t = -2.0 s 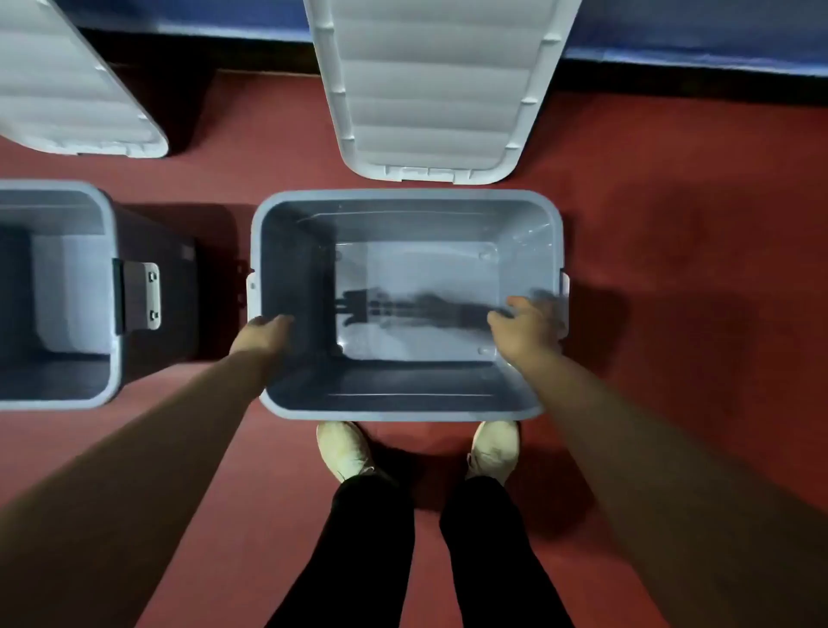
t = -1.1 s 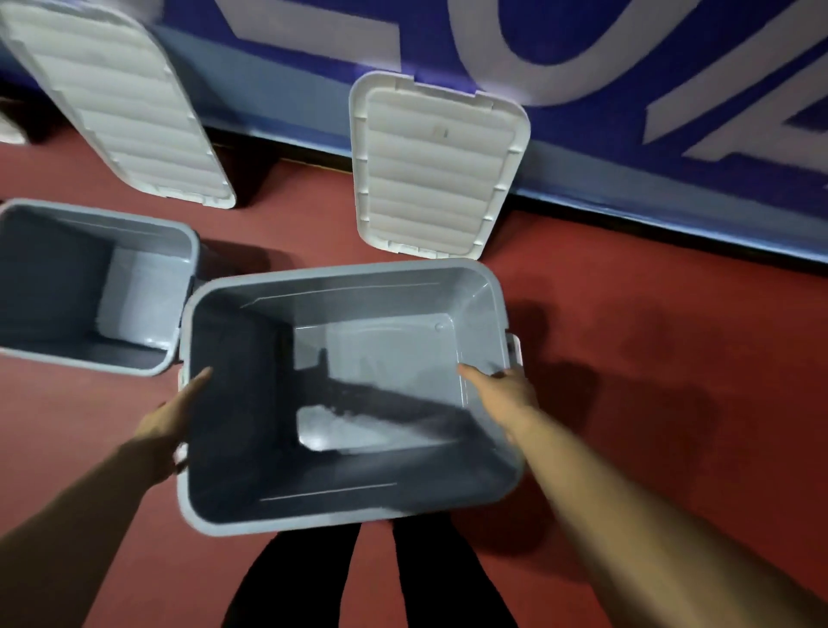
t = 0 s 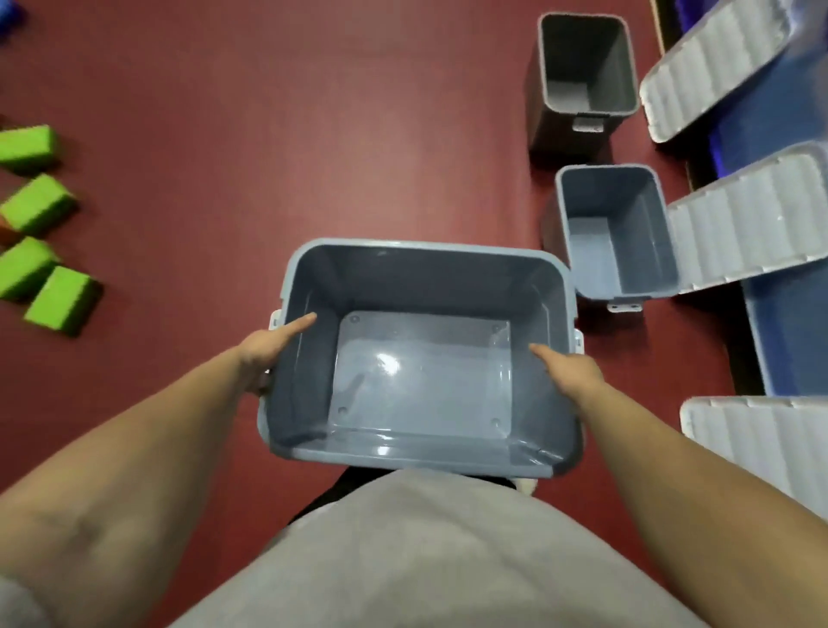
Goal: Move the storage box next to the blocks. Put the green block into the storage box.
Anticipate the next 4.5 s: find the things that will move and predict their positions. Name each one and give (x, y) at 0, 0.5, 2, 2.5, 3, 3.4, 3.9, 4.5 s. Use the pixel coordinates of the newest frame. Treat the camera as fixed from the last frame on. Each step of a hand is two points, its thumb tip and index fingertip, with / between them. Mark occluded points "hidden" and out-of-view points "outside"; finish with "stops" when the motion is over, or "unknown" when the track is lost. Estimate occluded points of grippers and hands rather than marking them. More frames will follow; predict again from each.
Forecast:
grey-blue storage box: (423, 360) (213, 289) (88, 116) (154, 150) (168, 138) stops
left hand: (321, 315)/(307, 349) outside/(15, 356) outside (32, 100)/(38, 136) (34, 119)/(41, 124) (4, 228)/(6, 244) (37, 311)/(38, 338) (25, 299)/(34, 322)
right hand: (525, 347)/(541, 371) (223, 181)/(260, 204) outside (55, 34)/(73, 29) (20, 115)/(20, 115) outside (17, 266)/(36, 266) (13, 267)/(28, 265)

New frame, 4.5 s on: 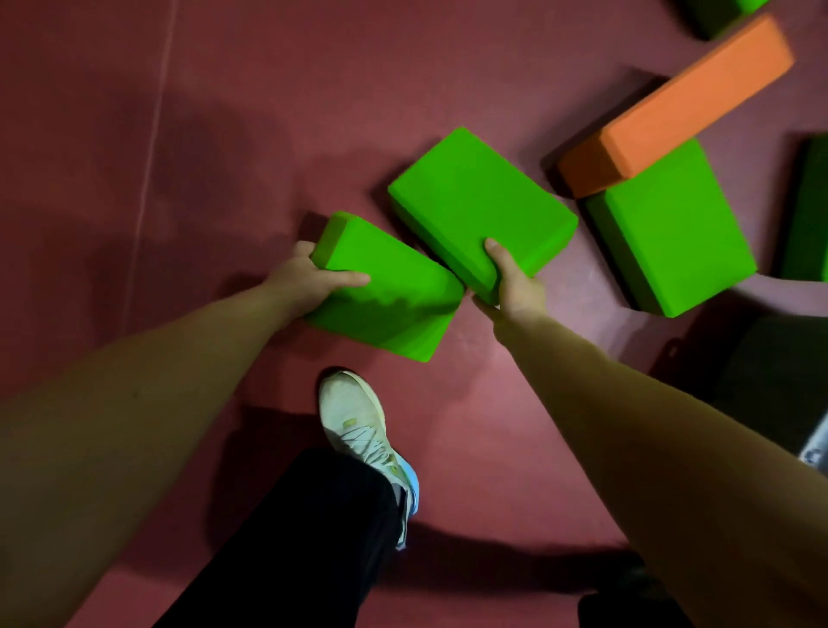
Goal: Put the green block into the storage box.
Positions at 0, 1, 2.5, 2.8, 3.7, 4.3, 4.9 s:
green foam block: (384, 287) outside outside outside outside outside outside
green foam block: (481, 211) outside outside outside outside outside outside
left hand: (374, 283)/(332, 261) outside outside/(827, 443) outside outside/(821, 440) outside (699, 254)/(638, 274)
right hand: (484, 245)/(493, 255) outside outside outside outside outside unknown

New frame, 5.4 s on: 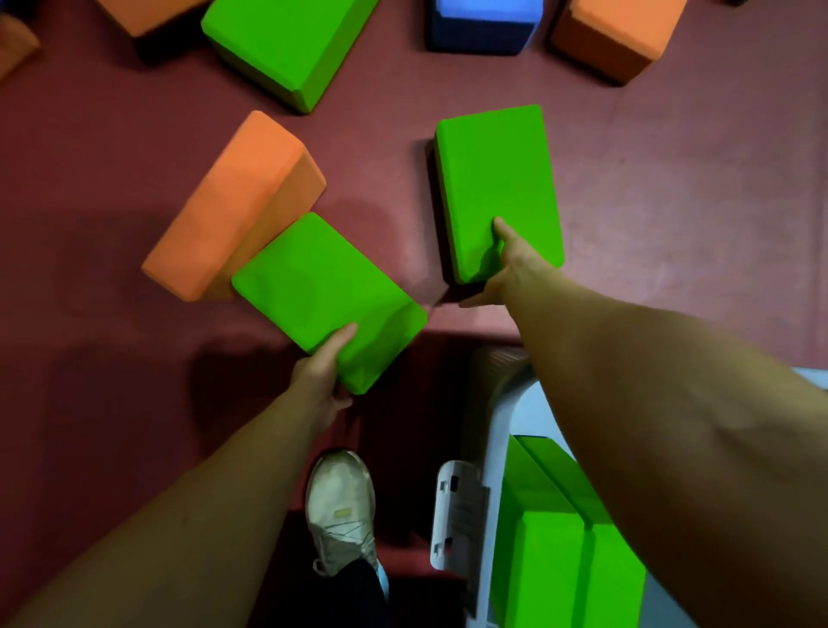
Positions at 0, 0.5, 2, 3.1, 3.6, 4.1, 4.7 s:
green foam block: (330, 300) (348, 320) outside (679, 573) (650, 576) (665, 582) (663, 567)
green foam block: (499, 192) (500, 188) (791, 562) (679, 533) (662, 538) (698, 559) (709, 566)
left hand: (357, 328)/(348, 339) (333, 348)/(316, 355) outside/(819, 544) (718, 611)/(660, 489) (680, 609)/(644, 495) (700, 604)/(644, 465) outside/(761, 325)
right hand: (484, 219)/(474, 254) (515, 218)/(566, 240) outside (725, 615)/(732, 534) (704, 610)/(704, 534) (734, 616)/(732, 525) outside

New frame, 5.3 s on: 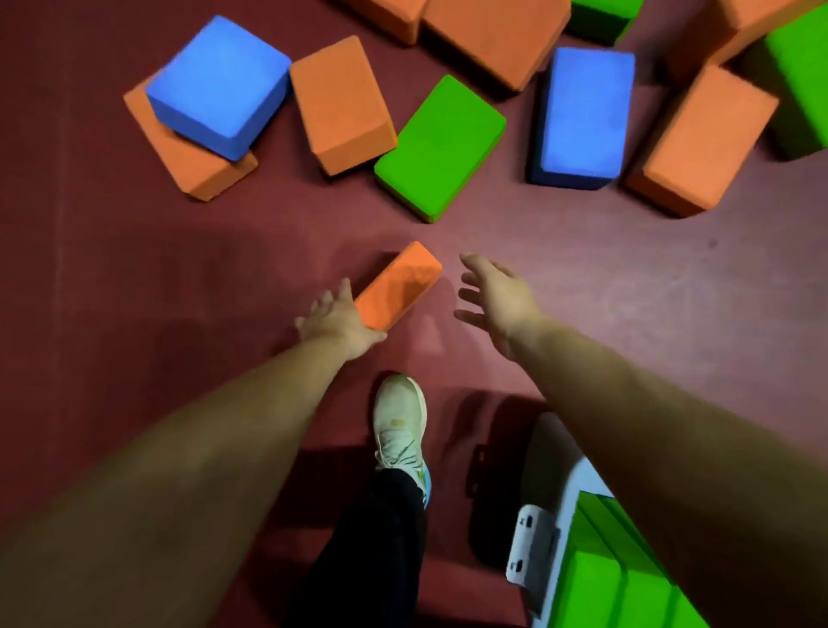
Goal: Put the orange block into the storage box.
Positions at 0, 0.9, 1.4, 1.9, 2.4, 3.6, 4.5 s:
orange foam block: (397, 286) (302, 201) (275, 219) (311, 263) (523, 376) outside (635, 527)
orange foam block: (343, 105) (343, 105) (347, 110) (392, 206) (752, 345) outside (714, 534)
left hand: (387, 333)/(341, 278) (289, 232)/(227, 146) (245, 202)/(197, 183) (322, 251)/(266, 245) (574, 408)/(480, 362) outside (681, 548)/(609, 494)
right hand: (459, 253)/(463, 263) (342, 130)/(343, 158) (323, 124)/(359, 160) (373, 218)/(424, 214) (799, 416)/outside outside (704, 558)/(728, 521)

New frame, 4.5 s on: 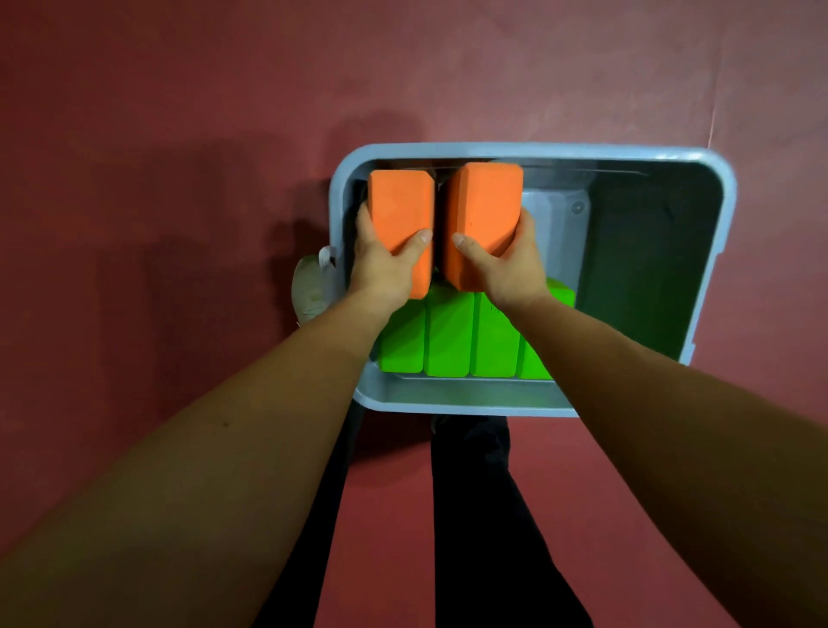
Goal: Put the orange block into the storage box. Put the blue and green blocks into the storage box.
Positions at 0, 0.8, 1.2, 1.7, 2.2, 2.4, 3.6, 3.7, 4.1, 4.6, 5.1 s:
orange foam block: (484, 223) (461, 228) stops
blue foam block: outside outside outside outside outside outside outside outside (309, 24) (551, 248) (526, 237)
green foam block: outside outside outside outside outside outside outside outside outside outside (686, 260)
left hand: (424, 225)/(367, 199) (424, 234)/(377, 208) (410, 214)/(396, 211) outside outside outside outside outside (320, 5)/(226, 6) (624, 291)/(542, 230) (591, 268)/(502, 222)
right hand: (454, 235)/(503, 210) (439, 245)/(481, 218) (453, 222)/(464, 235) outside outside outside outside outside (629, 40)/(656, 28) (796, 337)/(810, 287) (643, 261)/(681, 234)

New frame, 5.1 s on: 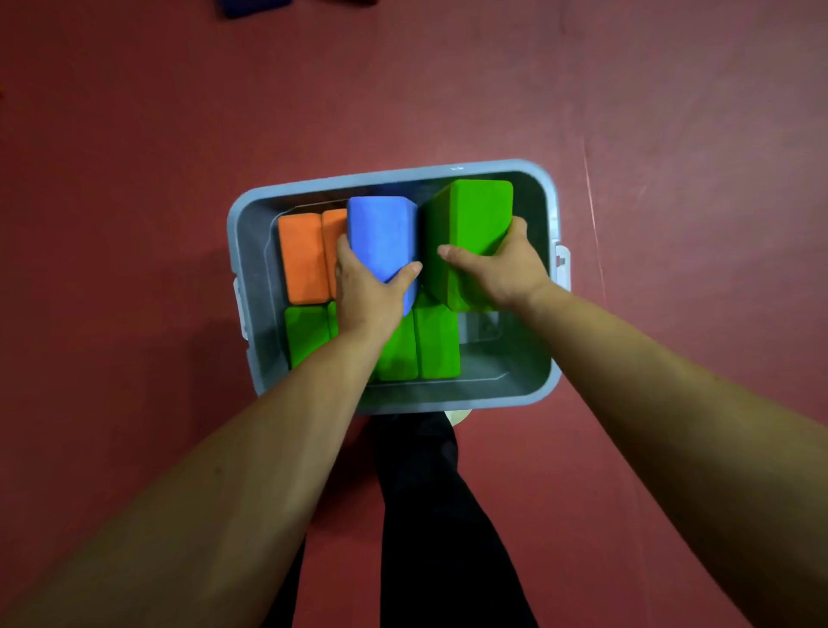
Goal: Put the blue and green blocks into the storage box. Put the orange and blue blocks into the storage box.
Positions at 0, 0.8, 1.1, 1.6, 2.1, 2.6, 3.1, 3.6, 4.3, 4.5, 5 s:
blue foam block: (383, 246) (398, 248) (399, 249) (410, 246) stops
green foam block: (468, 241) (440, 242) (443, 242) (451, 250) (451, 250) (451, 250) (451, 250) (451, 250) (451, 250) (451, 250) hidden
orange foam block: outside outside outside outside outside outside (39, 33) outside (150, 49) (166, 126) (271, 225)
blue foam block: (254, 6) (254, 6) (254, 6) (254, 6) (254, 6) (254, 6) (254, 6) (254, 6) (219, 28) (240, 51) (425, 177)
left hand: (419, 261)/(348, 233) (406, 260)/(377, 257) (412, 260)/(380, 254) (369, 238)/(364, 239) outside outside unknown
right hand: (443, 247)/(491, 226) (426, 244)/(452, 226) (433, 247)/(460, 225) (391, 203)/(402, 218) outside (50, 53)/(60, 62) outside/(81, 8) outside (163, 6)/(227, 26) (176, 11)/(260, 24) (443, 181)/(507, 131)

